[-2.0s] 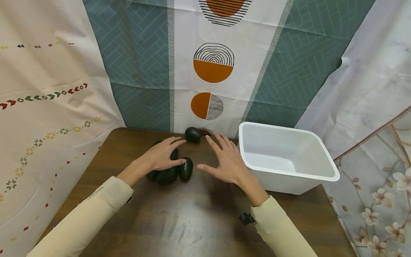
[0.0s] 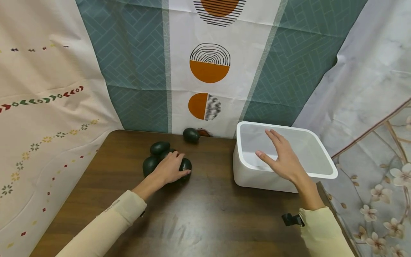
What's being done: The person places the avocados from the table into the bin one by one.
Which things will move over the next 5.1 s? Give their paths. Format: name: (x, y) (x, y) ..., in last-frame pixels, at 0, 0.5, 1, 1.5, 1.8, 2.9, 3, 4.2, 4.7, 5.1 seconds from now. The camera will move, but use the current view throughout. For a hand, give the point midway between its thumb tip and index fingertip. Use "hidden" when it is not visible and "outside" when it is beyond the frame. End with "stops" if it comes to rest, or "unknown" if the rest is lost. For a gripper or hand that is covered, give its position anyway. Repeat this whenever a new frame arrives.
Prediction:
white plastic bin: (281, 156) (281, 156) (281, 156) (281, 156) (281, 156) (276, 153) (274, 152) (262, 147) stops
left hand: (185, 163) (187, 164) (188, 166) (188, 167) (187, 167) (188, 167) (188, 167) (190, 167) stops
right hand: (260, 142) (277, 141) (297, 138) (309, 140) (315, 141) (318, 146) (316, 144) (305, 146) stops

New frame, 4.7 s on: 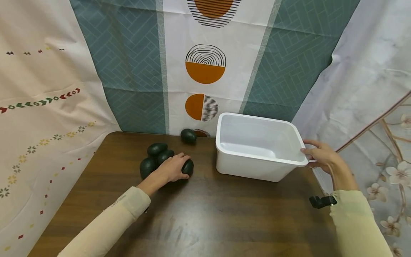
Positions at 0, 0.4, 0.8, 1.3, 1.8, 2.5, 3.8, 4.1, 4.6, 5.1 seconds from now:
dark green avocado: (187, 168) (189, 168) (191, 161) (193, 148) (196, 142) (201, 139) (221, 136) (227, 135) (233, 130) (237, 130)
left hand: (188, 167) (189, 168) (193, 161) (196, 149) (199, 143) (204, 140) (223, 136) (229, 135) (235, 131) (237, 126)

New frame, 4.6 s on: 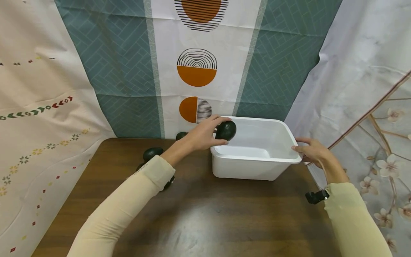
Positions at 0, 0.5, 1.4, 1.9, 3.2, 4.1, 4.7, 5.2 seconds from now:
left hand: (228, 132) (229, 127) (227, 134) (227, 136) (224, 133) (210, 125) (203, 124) (199, 124)

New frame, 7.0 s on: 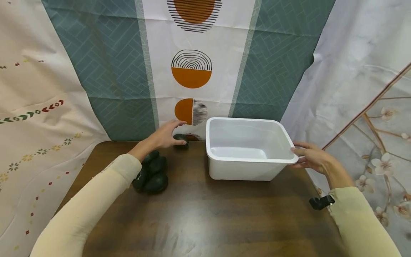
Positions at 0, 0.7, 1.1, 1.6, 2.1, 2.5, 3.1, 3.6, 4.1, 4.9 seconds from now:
dark green avocado: (180, 141) (181, 141) (183, 141) (184, 143) (183, 145) (181, 144) (188, 145) (190, 152) stops
left hand: (184, 133) (183, 138) (183, 139) (181, 142) (180, 145) (179, 144) (186, 146) (187, 152) (189, 153) (192, 151)

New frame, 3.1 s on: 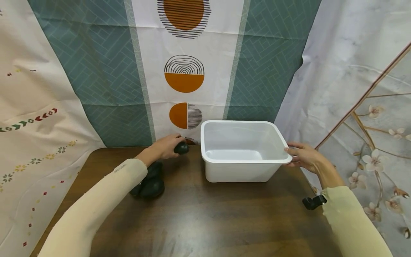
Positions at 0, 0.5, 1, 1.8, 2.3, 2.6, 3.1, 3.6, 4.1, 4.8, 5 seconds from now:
dark green avocado: (181, 148) (183, 154) (183, 154) (185, 152) (189, 143) (194, 140) (198, 140) (201, 140) (206, 142) (215, 143) (215, 143)
left hand: (181, 149) (183, 155) (184, 157) (186, 155) (189, 145) (193, 140) (195, 139) (198, 139) (204, 141) (213, 143) (213, 142)

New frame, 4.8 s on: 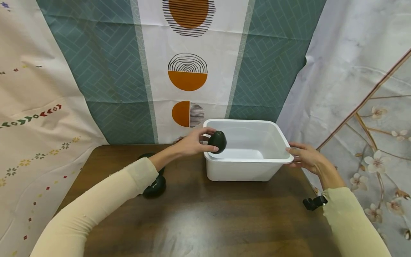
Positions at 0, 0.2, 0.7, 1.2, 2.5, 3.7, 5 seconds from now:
dark green avocado: (217, 142) (217, 142) (216, 143) (214, 143) (258, 152) stops
left hand: (215, 141) (216, 141) (214, 142) (213, 142) (190, 140) (181, 143) (155, 144)

